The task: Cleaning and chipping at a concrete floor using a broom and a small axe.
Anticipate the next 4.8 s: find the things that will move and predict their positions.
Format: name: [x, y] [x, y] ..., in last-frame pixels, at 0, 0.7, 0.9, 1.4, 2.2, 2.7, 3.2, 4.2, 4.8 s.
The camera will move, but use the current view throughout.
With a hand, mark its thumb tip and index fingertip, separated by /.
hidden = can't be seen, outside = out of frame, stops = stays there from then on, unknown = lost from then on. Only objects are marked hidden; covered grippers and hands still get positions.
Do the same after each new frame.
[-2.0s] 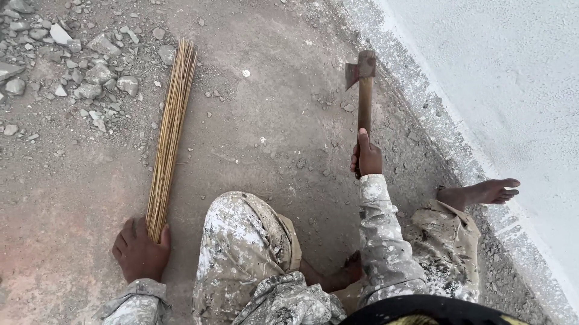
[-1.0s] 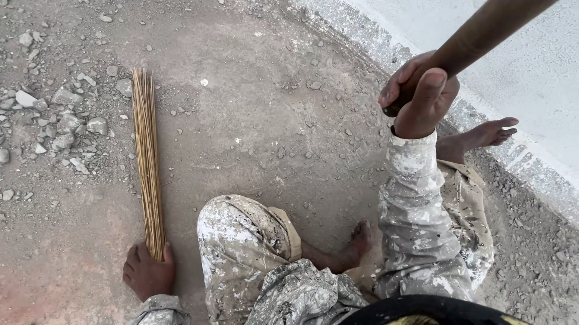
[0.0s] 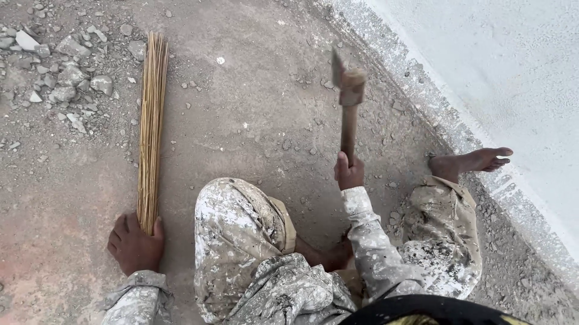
small axe with wooden handle: [349, 122] [373, 117] [329, 139] [470, 81] [375, 102] [459, 44] [323, 141] [354, 75] [325, 133]
right hand: [342, 156]/[341, 170] [353, 151]/[351, 159] [333, 161]/[340, 182] [402, 124]/[380, 114] [351, 139]/[349, 146] [414, 98]/[398, 101] [320, 158]/[326, 175] [344, 116]/[345, 133] [319, 151]/[325, 169]

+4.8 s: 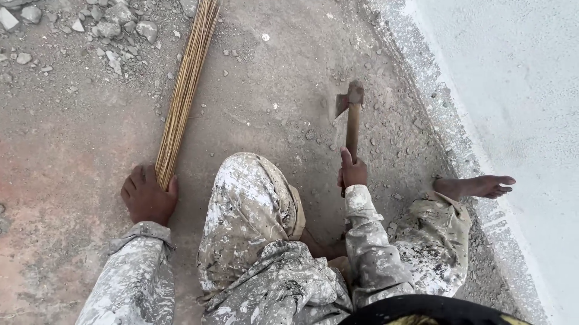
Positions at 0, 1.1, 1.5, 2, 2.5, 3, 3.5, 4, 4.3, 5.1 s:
small axe with wooden handle: [353, 131] [544, 63] [356, 138] [530, 121] [490, 86] [346, 140] [560, 87] [415, 70] [532, 94] [506, 86]
right hand: [343, 147]/[344, 166] [527, 87]/[489, 72] [347, 152]/[342, 171] [466, 125]/[446, 107] [449, 127]/[422, 135] [338, 151]/[333, 170] [531, 111]/[491, 80] [399, 109]/[381, 126] [458, 103]/[438, 74] [439, 96]/[418, 75]

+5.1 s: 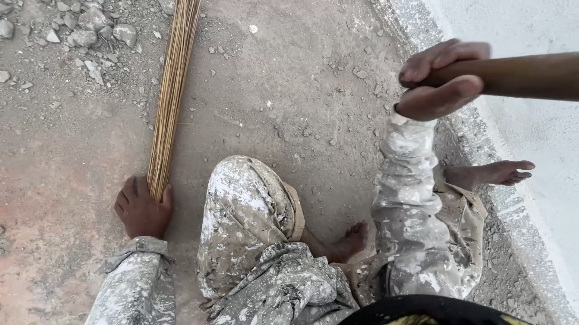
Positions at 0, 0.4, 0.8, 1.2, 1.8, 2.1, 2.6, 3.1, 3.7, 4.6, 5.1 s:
small axe with wooden handle: [534, 77] [393, 59] [500, 42] [399, 51] [349, 105] [545, 81] [346, 118] [495, 109] [512, 82] [469, 113] [407, 97]
straw hand broom with green handle: [170, 102] [176, 98] [173, 99] [174, 94] [169, 92] [168, 99] [169, 103] [169, 102] [166, 103] [163, 112] [163, 115]
right hand: [452, 93]/[427, 66] [380, 99]/[369, 121] [420, 75]/[393, 66] [384, 88]/[369, 112] [346, 132]/[345, 156] [530, 101]/[470, 93] [346, 144]/[343, 168] [411, 126]/[387, 111] [512, 111]/[460, 85] [471, 109]/[447, 106] [382, 134]/[378, 150]

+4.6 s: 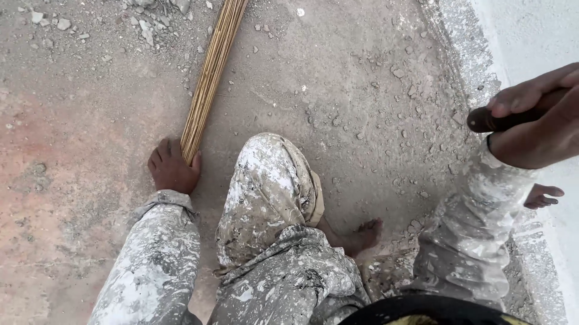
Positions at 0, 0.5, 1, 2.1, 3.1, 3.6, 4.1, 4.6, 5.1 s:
small axe with wooden handle: [547, 104] [467, 90] [396, 147] [546, 126] [384, 127] outside [457, 93] [379, 140] [556, 119]
straw hand broom with green handle: [209, 79] [209, 81] [210, 84] [210, 72] [214, 74] [213, 68] [212, 75] [214, 79] [209, 78]
right hand: [554, 98]/[519, 98] [432, 125]/[423, 142] [382, 161]/[380, 175] [512, 114]/[496, 126] [387, 156]/[393, 162] [513, 94]/[506, 102] [428, 129]/[429, 138] [382, 157]/[385, 161] [498, 97]/[494, 103]

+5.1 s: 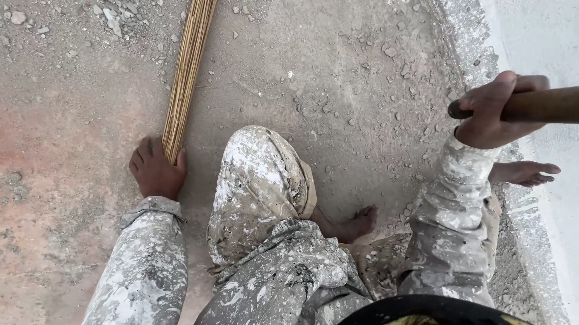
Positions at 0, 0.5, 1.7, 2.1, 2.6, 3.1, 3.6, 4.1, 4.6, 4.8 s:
small axe with wooden handle: [552, 105] [454, 90] [365, 119] [515, 63] [409, 81] outside [545, 188] outside [540, 231] [533, 230]
straw hand broom with green handle: [186, 72] [188, 70] [189, 61] [184, 55] [186, 56] [183, 58] [178, 56] [180, 54] [197, 68] [199, 68]
left hand: [181, 152]/[156, 138] [183, 152]/[158, 140] [181, 150]/[155, 139] [179, 150]/[153, 137] [180, 150]/[154, 137] [177, 147]/[151, 133] [171, 141]/[146, 128] [173, 141]/[147, 128] [188, 153]/[155, 135] [188, 154]/[148, 136]
right hand: [491, 83]/[487, 89] [415, 120]/[416, 130] [369, 141]/[375, 139] [448, 71]/[441, 91] [401, 119]/[406, 118] [567, 161]/[556, 173] [521, 177]/[516, 187] [546, 211]/[535, 215] [507, 219]/[498, 220] [500, 221]/[491, 220]

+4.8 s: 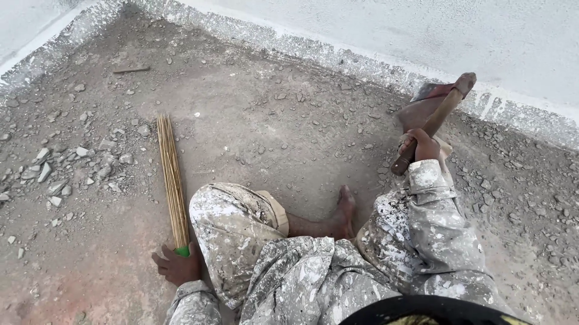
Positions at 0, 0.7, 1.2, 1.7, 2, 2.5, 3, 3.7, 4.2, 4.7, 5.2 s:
small axe with wooden handle: [437, 117] [482, 122] [442, 134] [440, 136] [442, 135] [443, 136] [440, 141] [437, 141] stops
straw hand broom with green handle: [173, 186] [169, 179] [231, 150] [226, 110] [272, 135] [269, 128] [267, 120] [289, 128] [256, 140] [240, 128] [249, 139]
left hand: [193, 244]/[162, 246] [190, 241]/[164, 229] [199, 195]/[197, 172] [205, 166]/[200, 137] [222, 175]/[231, 147] [230, 173]/[236, 143] [238, 168]/[241, 139] [245, 170]/[253, 142] [201, 186]/[206, 158] [217, 214]/[217, 188] [224, 226]/[223, 207]
right hand: [414, 131]/[411, 135] [443, 148]/[439, 156] [418, 158]/[416, 166] [419, 158]/[418, 165] [420, 157]/[420, 162] [420, 160]/[419, 165] [418, 163]/[418, 169] [417, 164]/[417, 170] [415, 161]/[414, 168] stops

